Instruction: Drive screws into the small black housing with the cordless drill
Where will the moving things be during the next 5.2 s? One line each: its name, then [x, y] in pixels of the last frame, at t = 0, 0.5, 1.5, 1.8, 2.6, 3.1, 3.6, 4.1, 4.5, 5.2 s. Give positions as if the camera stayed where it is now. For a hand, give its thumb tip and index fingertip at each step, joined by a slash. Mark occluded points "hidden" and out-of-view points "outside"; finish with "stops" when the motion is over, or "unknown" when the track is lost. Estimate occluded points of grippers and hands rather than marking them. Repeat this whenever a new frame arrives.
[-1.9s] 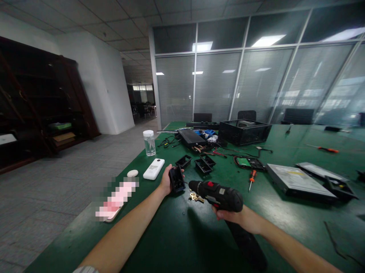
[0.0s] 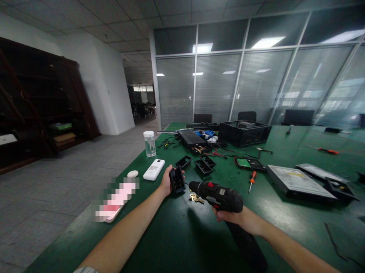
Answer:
right hand: [218, 214]/[217, 216] [217, 215]/[217, 216] [218, 215]/[216, 217] [218, 214]/[213, 215] [218, 215]/[216, 215] [218, 215]/[214, 214] [218, 215]/[216, 215] [218, 214]/[214, 215] [218, 215]/[211, 211] [218, 215]/[213, 215]

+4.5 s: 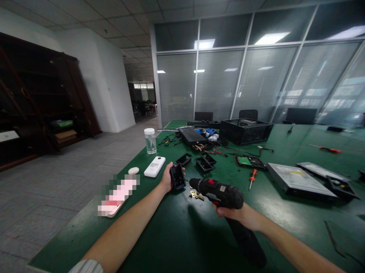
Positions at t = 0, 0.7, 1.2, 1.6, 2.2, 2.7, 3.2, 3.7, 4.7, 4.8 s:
right hand: [218, 210]/[211, 207] [218, 211]/[214, 211] [218, 211]/[211, 207] [218, 211]/[214, 210] [217, 210]/[217, 212] stops

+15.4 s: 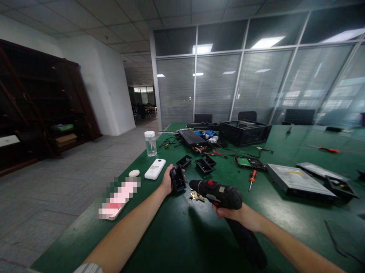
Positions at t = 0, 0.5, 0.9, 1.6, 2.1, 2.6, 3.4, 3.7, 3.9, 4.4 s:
black cordless drill: [228, 206] [228, 206] [228, 206] [228, 205] [228, 205] [228, 205] [229, 204] [240, 206] [246, 204] [239, 211]
right hand: [219, 211]/[212, 210] [218, 211]/[215, 210] [218, 211]/[214, 210] [218, 212]/[215, 212] [218, 211]/[215, 212] [218, 211]/[215, 210] [217, 210]/[213, 205] [227, 208]/[219, 203] [236, 206]/[226, 202] [229, 215]/[221, 210]

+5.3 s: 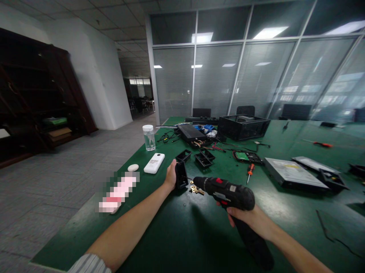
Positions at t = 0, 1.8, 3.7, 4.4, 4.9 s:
black cordless drill: [237, 205] [238, 206] [256, 201] [261, 201] [263, 197]
small black plastic housing: [181, 175] [181, 177] [175, 170] [173, 167] [173, 167]
small brass plate: hidden hidden [182, 183] [188, 183] [193, 183]
left hand: [174, 160]/[181, 166] [176, 162]/[182, 166] [173, 157]/[172, 162] [198, 182]/[197, 179] [193, 180]/[193, 179]
right hand: [226, 209]/[219, 203] [229, 211]/[221, 206] [248, 202]/[236, 204] [252, 202]/[238, 203] [255, 195]/[240, 195]

